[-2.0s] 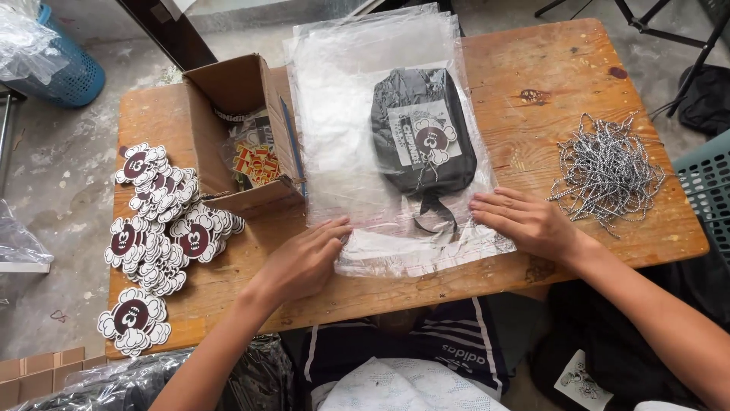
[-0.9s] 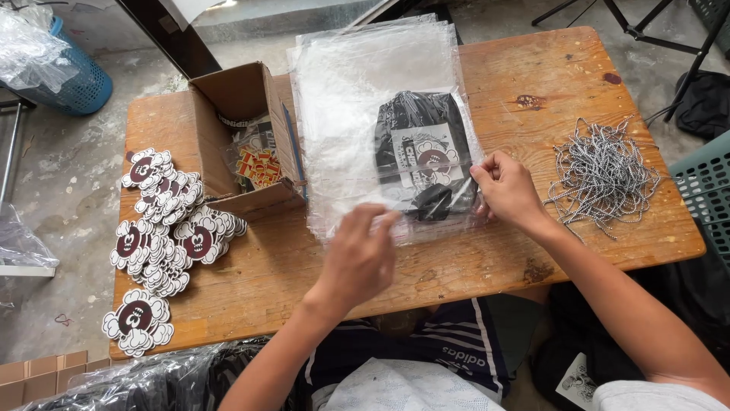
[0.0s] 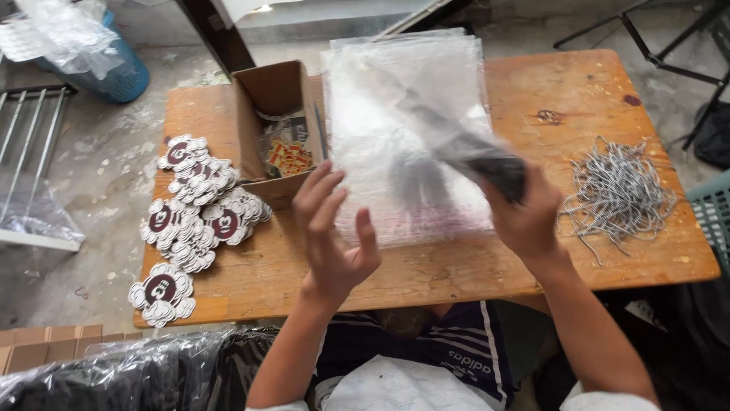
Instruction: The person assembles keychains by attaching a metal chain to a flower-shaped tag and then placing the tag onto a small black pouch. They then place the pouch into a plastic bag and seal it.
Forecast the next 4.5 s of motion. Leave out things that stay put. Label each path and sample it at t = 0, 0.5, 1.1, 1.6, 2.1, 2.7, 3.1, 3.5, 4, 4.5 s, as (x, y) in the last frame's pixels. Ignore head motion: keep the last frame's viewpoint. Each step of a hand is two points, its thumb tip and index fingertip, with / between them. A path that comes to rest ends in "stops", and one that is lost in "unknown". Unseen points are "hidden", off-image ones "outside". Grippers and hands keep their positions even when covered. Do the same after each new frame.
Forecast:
black pouch with white label in clear bag: (473, 154) (292, 374) (246, 399) (249, 387) (243, 383) stops
left hand: (368, 208)/(351, 191) outside/(211, 410) outside outside outside (283, 209)/(283, 182) (289, 222)/(277, 193) (532, 297)/(538, 284) (697, 370)/(707, 351) (717, 330)/(716, 313)
right hand: (482, 175)/(505, 163) (329, 331)/(311, 322) (228, 349)/(233, 340) (219, 342)/(224, 335) (291, 345)/(273, 326) (328, 256)/(328, 244) (405, 187)/(407, 177) (687, 278)/(681, 284) (708, 403)/(727, 405) outside

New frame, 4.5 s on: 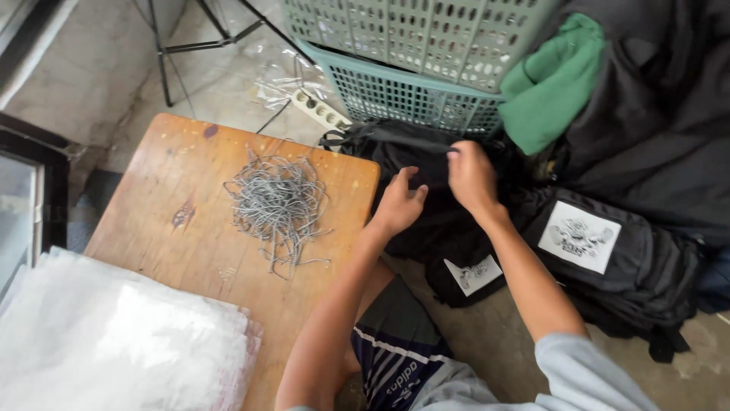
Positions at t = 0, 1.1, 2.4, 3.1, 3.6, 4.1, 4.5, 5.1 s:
black pouch with colorful anime print: (411, 151) outside outside outside stops
left hand: (424, 185)/(415, 170) outside outside outside outside outside outside outside
right hand: (454, 153)/(455, 148) outside (229, 228)/(239, 225) (30, 261)/(29, 260) outside outside outside outside

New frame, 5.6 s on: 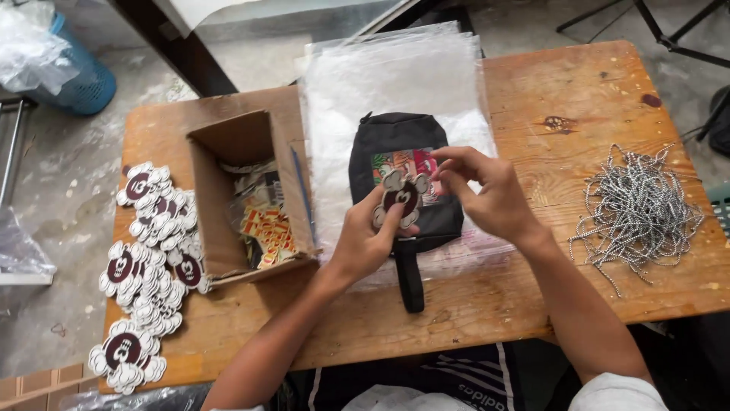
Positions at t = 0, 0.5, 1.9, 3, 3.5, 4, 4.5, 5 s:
flower-shaped tag: (400, 201) (396, 202) (414, 202) (430, 212) (456, 271) (434, 272) (430, 272) (421, 256)
metal ball chain: (439, 177) (412, 197) (428, 191) (452, 183) (422, 242) (409, 235) (405, 234) (412, 232)
open cardboard box: (251, 200) (251, 200) (257, 178) stops
left hand: (401, 205)/(411, 197) (395, 207)/(405, 193) (301, 201)/(298, 171) (402, 227)/(421, 213) (400, 253)/(405, 230) (408, 241)/(416, 245) (397, 245)/(396, 255) (398, 217)/(400, 227)
right hand: (439, 175)/(429, 153) (414, 198)/(416, 200) (435, 190)/(428, 185) (463, 165)/(459, 165) (442, 248)/(439, 245) (414, 253)/(423, 252) (414, 253)/(422, 245) (441, 223)/(429, 230)

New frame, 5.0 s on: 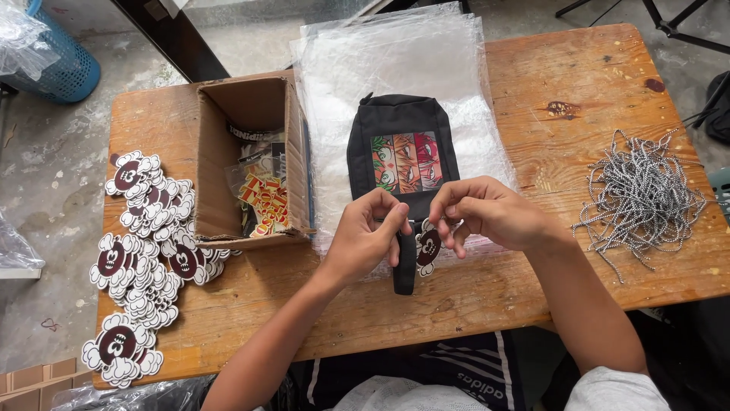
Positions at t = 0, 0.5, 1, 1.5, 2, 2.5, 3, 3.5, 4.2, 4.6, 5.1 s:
metal ball chain: (417, 223) (416, 205) (412, 212) (411, 216) (413, 220) (411, 220) (413, 232) (417, 225) stops
left hand: (403, 207)/(405, 217) (407, 214)/(409, 205) (405, 214)/(409, 207) (410, 215)/(405, 208) (406, 220)/(414, 213) (402, 218)/(403, 221) (409, 221)/(412, 229) stops
right hand: (447, 213)/(434, 220) (427, 202)/(420, 195) (417, 207)/(411, 202) (421, 218)/(414, 215) (416, 212)/(415, 212) (419, 215)/(418, 216) (417, 231)/(419, 235) (420, 213)/(418, 225) (414, 216)/(414, 216) (416, 215)/(409, 224) (419, 216)/(415, 220)

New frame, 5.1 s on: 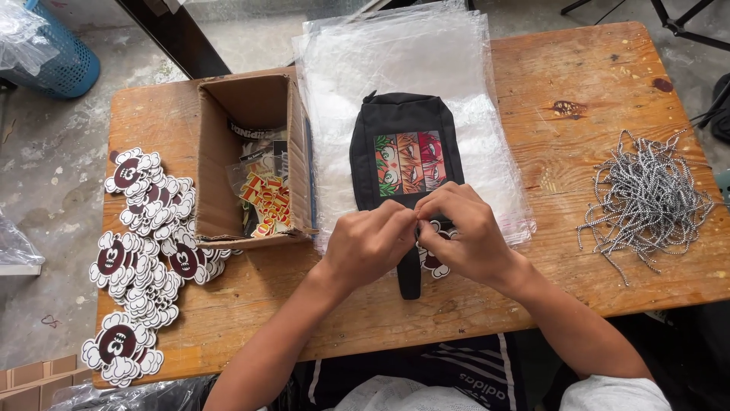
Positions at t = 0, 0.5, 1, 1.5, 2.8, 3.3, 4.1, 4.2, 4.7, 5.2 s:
black pouch with colorful anime print: (406, 161) (406, 161) (406, 161) (406, 161) (406, 161) (406, 161) (406, 161) (406, 161) (429, 188) (495, 240)
flower-shaped tag: (435, 253) (436, 249) (435, 250) (433, 251) (426, 250) (441, 225) (409, 185) (409, 185) (426, 210) (498, 257)
metal ball chain: (416, 224) (412, 217) (412, 220) (420, 221) (408, 225) (406, 221) (408, 217) (408, 217) (431, 249) (521, 288)
left hand: (411, 221)/(413, 219) (406, 211)/(411, 216) (410, 212)/(412, 216) (410, 213)/(414, 214) (403, 217)/(408, 214) (392, 213)/(389, 211) (369, 196)/(353, 169) (372, 196)/(355, 168) (427, 210)/(414, 195) (429, 250)/(405, 249)
right hand: (423, 217)/(419, 221) (416, 214)/(417, 217) (417, 214)/(418, 217) (432, 207)/(430, 212) (433, 265)/(457, 241) (450, 198)/(447, 177) (445, 144)/(464, 110) (446, 170)/(481, 163) (500, 212)/(496, 194) (538, 293)/(534, 270)

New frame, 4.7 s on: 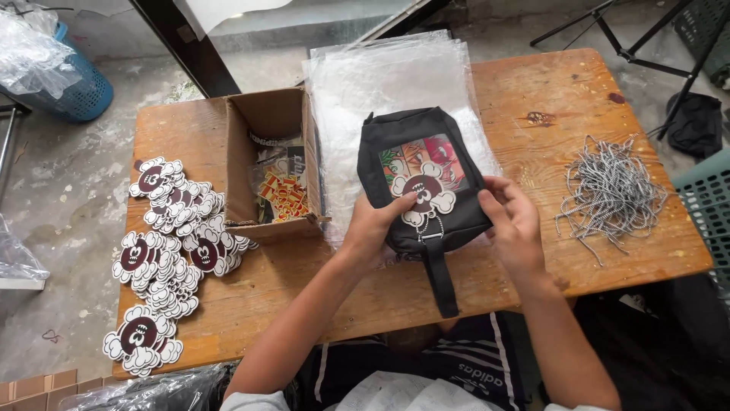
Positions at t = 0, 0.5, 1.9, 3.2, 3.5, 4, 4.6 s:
black pouch with colorful anime print: (424, 180) (483, 229) (443, 171) (435, 150) (429, 152) stops
flower-shaped tag: (423, 193) (486, 240) (447, 176) (435, 158) (429, 170) stops
metal ball chain: (429, 227) (509, 268) (460, 209) hidden hidden hidden hidden
clear plastic bag: (401, 137) (401, 137) (420, 157) (417, 158) (417, 160) (416, 156) (397, 172)
left hand: (425, 189)/(413, 182) (427, 228)/(406, 233) (441, 212)/(440, 209) (350, 269)/(368, 235) (384, 309)/(377, 259) (445, 254)/(423, 192) (326, 236)/(314, 209)
right hand: (485, 194)/(481, 181) (523, 270)/(520, 253) (469, 206)/(467, 191) (454, 209)/(463, 203) (445, 284)/(464, 251) (430, 219)/(435, 173) (313, 144)/(314, 136)

